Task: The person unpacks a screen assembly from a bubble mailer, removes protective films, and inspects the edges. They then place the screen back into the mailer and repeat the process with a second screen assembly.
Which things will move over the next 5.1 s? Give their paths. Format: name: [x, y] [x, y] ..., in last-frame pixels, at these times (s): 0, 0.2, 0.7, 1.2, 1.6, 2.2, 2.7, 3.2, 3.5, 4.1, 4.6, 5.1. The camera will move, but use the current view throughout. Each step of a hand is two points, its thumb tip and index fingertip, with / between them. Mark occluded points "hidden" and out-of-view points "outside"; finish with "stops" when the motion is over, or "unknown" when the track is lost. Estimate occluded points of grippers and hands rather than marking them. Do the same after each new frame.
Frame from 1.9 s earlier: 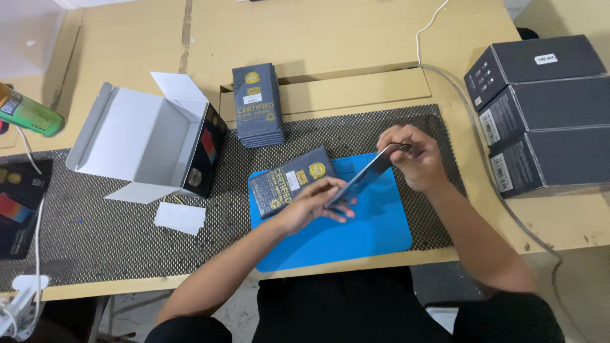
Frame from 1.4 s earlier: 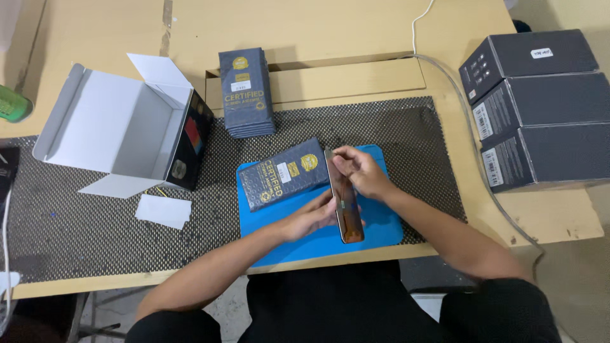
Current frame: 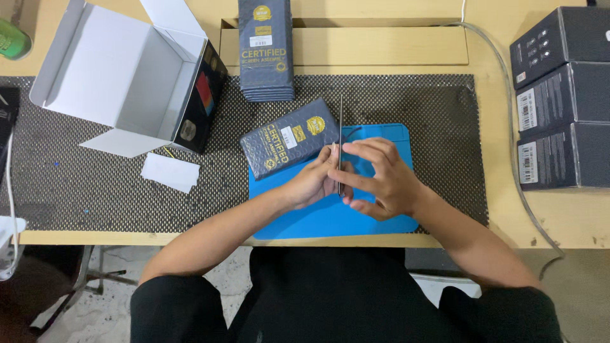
phone screen assembly with orange flex cable: [341, 148] [351, 156] [349, 145] [344, 172] [340, 172] [357, 145] [366, 149] [354, 180] [356, 167] [353, 163] [362, 145] [355, 177]
left hand: [338, 154]/[351, 158] [345, 165]/[354, 162] [340, 158]/[336, 146] [358, 186]/[342, 163] [349, 173]/[337, 161] [369, 205]/[363, 143] [358, 202]/[372, 172] [362, 229]/[356, 205] [364, 234]/[348, 216] [362, 202]/[355, 170] [350, 185]/[374, 182] [361, 187]/[340, 133]
right hand: [352, 210]/[330, 179] [365, 203]/[341, 168] [371, 158]/[379, 114] [346, 205]/[353, 134] [342, 203]/[346, 133] [361, 169]/[355, 128] [358, 195]/[372, 120] [349, 189]/[343, 151] [348, 180]/[340, 179] [348, 207]/[348, 146] [380, 143]/[361, 131] [352, 164]/[339, 154]

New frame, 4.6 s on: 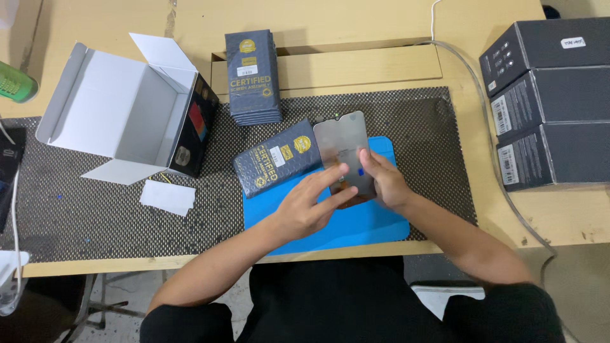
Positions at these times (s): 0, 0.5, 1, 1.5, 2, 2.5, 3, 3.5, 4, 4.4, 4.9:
phone screen assembly with orange flex cable: [345, 159] [341, 189] [340, 175] [346, 155] [336, 156] [327, 146] [328, 146] [332, 147] [327, 147] [320, 144] [297, 130]
left hand: [336, 198]/[356, 193] [344, 198]/[320, 150] [361, 235]/[335, 150] [340, 197]/[315, 144] [336, 187]/[329, 153] [334, 179]/[323, 146] [334, 181]/[324, 149] [337, 185]/[327, 154] [336, 184]/[324, 150] [319, 174]/[314, 145] [288, 154]/[287, 133]
right hand: [363, 157]/[345, 147] [339, 178]/[326, 170] [336, 171]/[324, 176] [356, 152]/[352, 147] [352, 162]/[350, 147] [338, 170]/[335, 157] [342, 170]/[345, 163] [344, 171]/[349, 170] [337, 182]/[335, 179] [334, 196]/[327, 184] [333, 197]/[328, 187]

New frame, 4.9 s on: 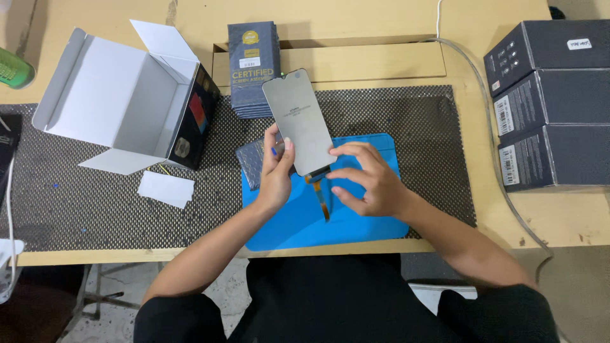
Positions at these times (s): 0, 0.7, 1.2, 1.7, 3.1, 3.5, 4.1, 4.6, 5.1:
phone screen assembly with orange flex cable: [299, 123] [324, 116] [337, 109] [336, 112] [366, 86] [325, 117] [316, 132] [317, 148] [323, 125]
left hand: [290, 146]/[289, 125] [337, 172]/[313, 123] [335, 173]/[341, 173] [337, 164]/[344, 187] [355, 201]/[358, 193] [344, 206]/[343, 194] [333, 189]/[331, 168] [328, 182]/[332, 181] [331, 182]/[332, 165]
right hand: [334, 191]/[329, 181] [341, 167]/[337, 155] [348, 161]/[343, 153] [353, 159]/[346, 149] [372, 131]/[373, 127] [339, 162]/[339, 158] [337, 172]/[332, 171] [346, 177]/[337, 181] [348, 170]/[339, 171]

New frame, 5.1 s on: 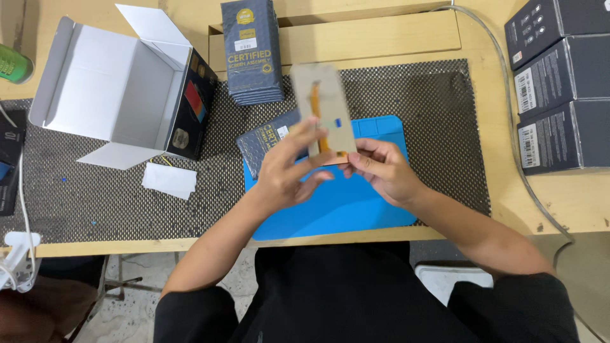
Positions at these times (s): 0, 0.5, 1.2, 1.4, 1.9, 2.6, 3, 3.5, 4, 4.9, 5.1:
phone screen assembly with orange flex cable: [323, 114] [318, 121] [306, 123] [297, 116] [329, 126] [334, 136] [325, 138] [341, 141] stops
left hand: [332, 176]/[332, 158] [313, 154]/[316, 118] [305, 148]/[305, 124] [281, 140]/[293, 120] [302, 163]/[326, 131] [331, 163]/[331, 145] [332, 162]/[320, 145] [333, 160]/[346, 139] [320, 159]/[334, 147] stops
right hand: [351, 161]/[341, 162] [339, 167]/[345, 145] [345, 175]/[331, 171] [338, 182]/[328, 163] [332, 178]/[339, 144] [326, 181]/[327, 174] [340, 173]/[339, 146] [345, 166]/[361, 112] [344, 168]/[361, 115] [342, 164]/[348, 118] [340, 165]/[350, 118]

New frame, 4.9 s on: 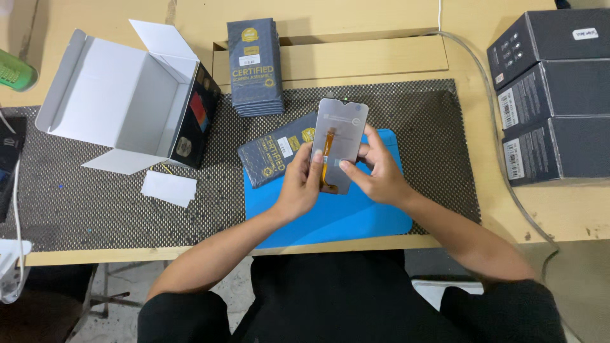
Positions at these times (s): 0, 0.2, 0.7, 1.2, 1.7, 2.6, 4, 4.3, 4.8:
phone screen assembly with orange flex cable: [337, 146] [337, 145] [346, 151] [384, 182] [374, 206] [375, 207] [370, 135] [362, 143] [363, 205]
dark blue bubble mailer: [283, 149] [283, 149] [283, 149] [287, 148] [317, 173] [317, 188] [317, 213] [317, 220] [316, 213]
left hand: [322, 160]/[333, 147] [322, 160]/[335, 148] [329, 161]/[342, 151] [317, 170]/[304, 124] [300, 149]/[332, 148] [309, 159]/[330, 165] [327, 181]/[348, 165] [327, 160]/[366, 184] [325, 158]/[350, 173]
right hand: [342, 168]/[348, 124] [340, 169]/[350, 124] [355, 160]/[365, 115] [387, 169]/[363, 129] [378, 202]/[337, 157] [376, 204]/[346, 166] [383, 132]/[388, 104] [376, 139]/[382, 107] [372, 200]/[363, 148]

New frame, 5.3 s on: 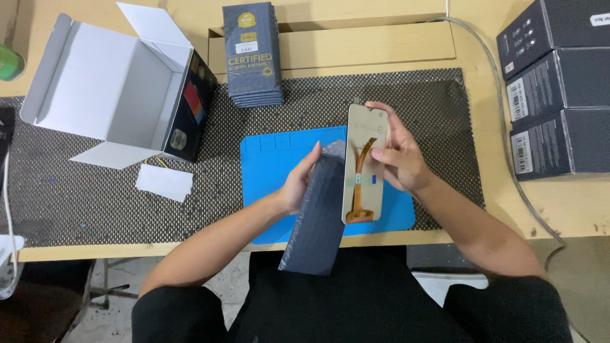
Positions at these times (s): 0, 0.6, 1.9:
phone screen assembly with orange flex cable: [365, 164] [391, 114] hidden
left hand: [326, 145]/[359, 167] [315, 145]/[357, 164] [300, 143]/[341, 151]
right hand: [374, 159]/[370, 109] [408, 123]/[459, 79] [343, 180]/[340, 152]

